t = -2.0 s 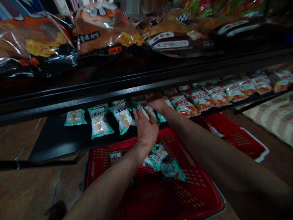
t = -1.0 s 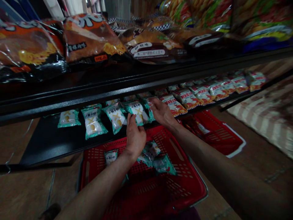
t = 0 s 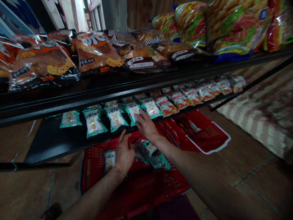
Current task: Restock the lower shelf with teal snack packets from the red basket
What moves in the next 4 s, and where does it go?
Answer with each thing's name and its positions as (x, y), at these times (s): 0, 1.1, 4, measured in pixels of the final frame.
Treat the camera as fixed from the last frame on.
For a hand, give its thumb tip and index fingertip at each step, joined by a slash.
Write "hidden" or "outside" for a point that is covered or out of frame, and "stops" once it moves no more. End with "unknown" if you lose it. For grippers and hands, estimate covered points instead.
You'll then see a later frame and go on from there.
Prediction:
left hand: (129, 144)/(132, 135) (127, 133)/(131, 127) (160, 126)/(158, 118)
right hand: (139, 124)/(135, 115) (131, 113)/(137, 99) (137, 100)/(140, 95)

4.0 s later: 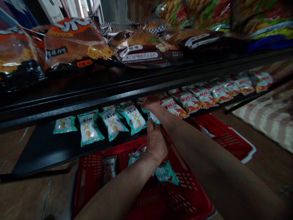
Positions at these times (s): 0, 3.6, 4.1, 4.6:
teal snack packet: (113, 123) (113, 123) (113, 123) (107, 122)
left hand: (166, 135)/(163, 125) (131, 105)/(132, 104) (131, 104)/(134, 101) (109, 130)/(103, 123)
right hand: (138, 103)/(142, 96) (133, 101)/(130, 101) (134, 98)/(132, 98) (116, 109)/(113, 106)

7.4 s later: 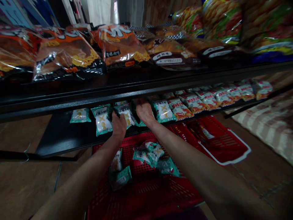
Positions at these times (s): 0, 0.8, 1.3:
left hand: (121, 114)/(119, 111) (107, 124)/(107, 115) (94, 121)/(91, 117)
right hand: (137, 100)/(134, 99) (125, 123)/(122, 117) (101, 106)/(100, 108)

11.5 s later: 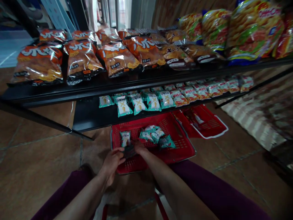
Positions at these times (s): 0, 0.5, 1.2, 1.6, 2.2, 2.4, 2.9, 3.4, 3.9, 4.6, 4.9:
teal snack packet: hidden (131, 147) (127, 140) (123, 149) (130, 137) (141, 146) (148, 151) (152, 155) (139, 147) (141, 148) (138, 152)
left hand: (123, 154)/(124, 151) (127, 151)/(126, 151) (123, 132)/(127, 131) (114, 137)/(121, 134) (118, 138)/(120, 135) (136, 156)/(133, 147) (141, 159)/(140, 160) (148, 171)/(147, 170) (134, 164)/(134, 161) (132, 163)/(129, 155) (135, 160)/(131, 149)

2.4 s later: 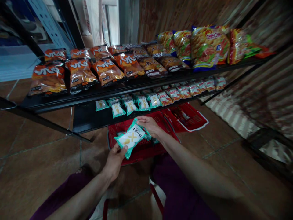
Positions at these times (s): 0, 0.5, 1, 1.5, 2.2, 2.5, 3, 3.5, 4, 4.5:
teal snack packet: (131, 137) (137, 140) (139, 143) (130, 138) (131, 139) (129, 141) (114, 135) (110, 132) (110, 132) (112, 134)
left hand: (127, 144)/(126, 139) (131, 146)/(131, 148) (135, 153)/(136, 155) (125, 149)/(126, 148) (125, 150)/(123, 146) (126, 147)/(124, 141) (113, 135)/(116, 132) (107, 132)/(109, 129) (106, 131)/(109, 130) (107, 132)/(110, 132)
right hand: (135, 123)/(135, 119) (137, 124)/(136, 123) (136, 124)/(137, 125) (137, 118)/(135, 120) (134, 122)/(135, 123) (130, 125)/(131, 125) (126, 127)/(126, 130) (124, 136)/(125, 136) (122, 139)/(124, 137) (119, 143)/(120, 139)

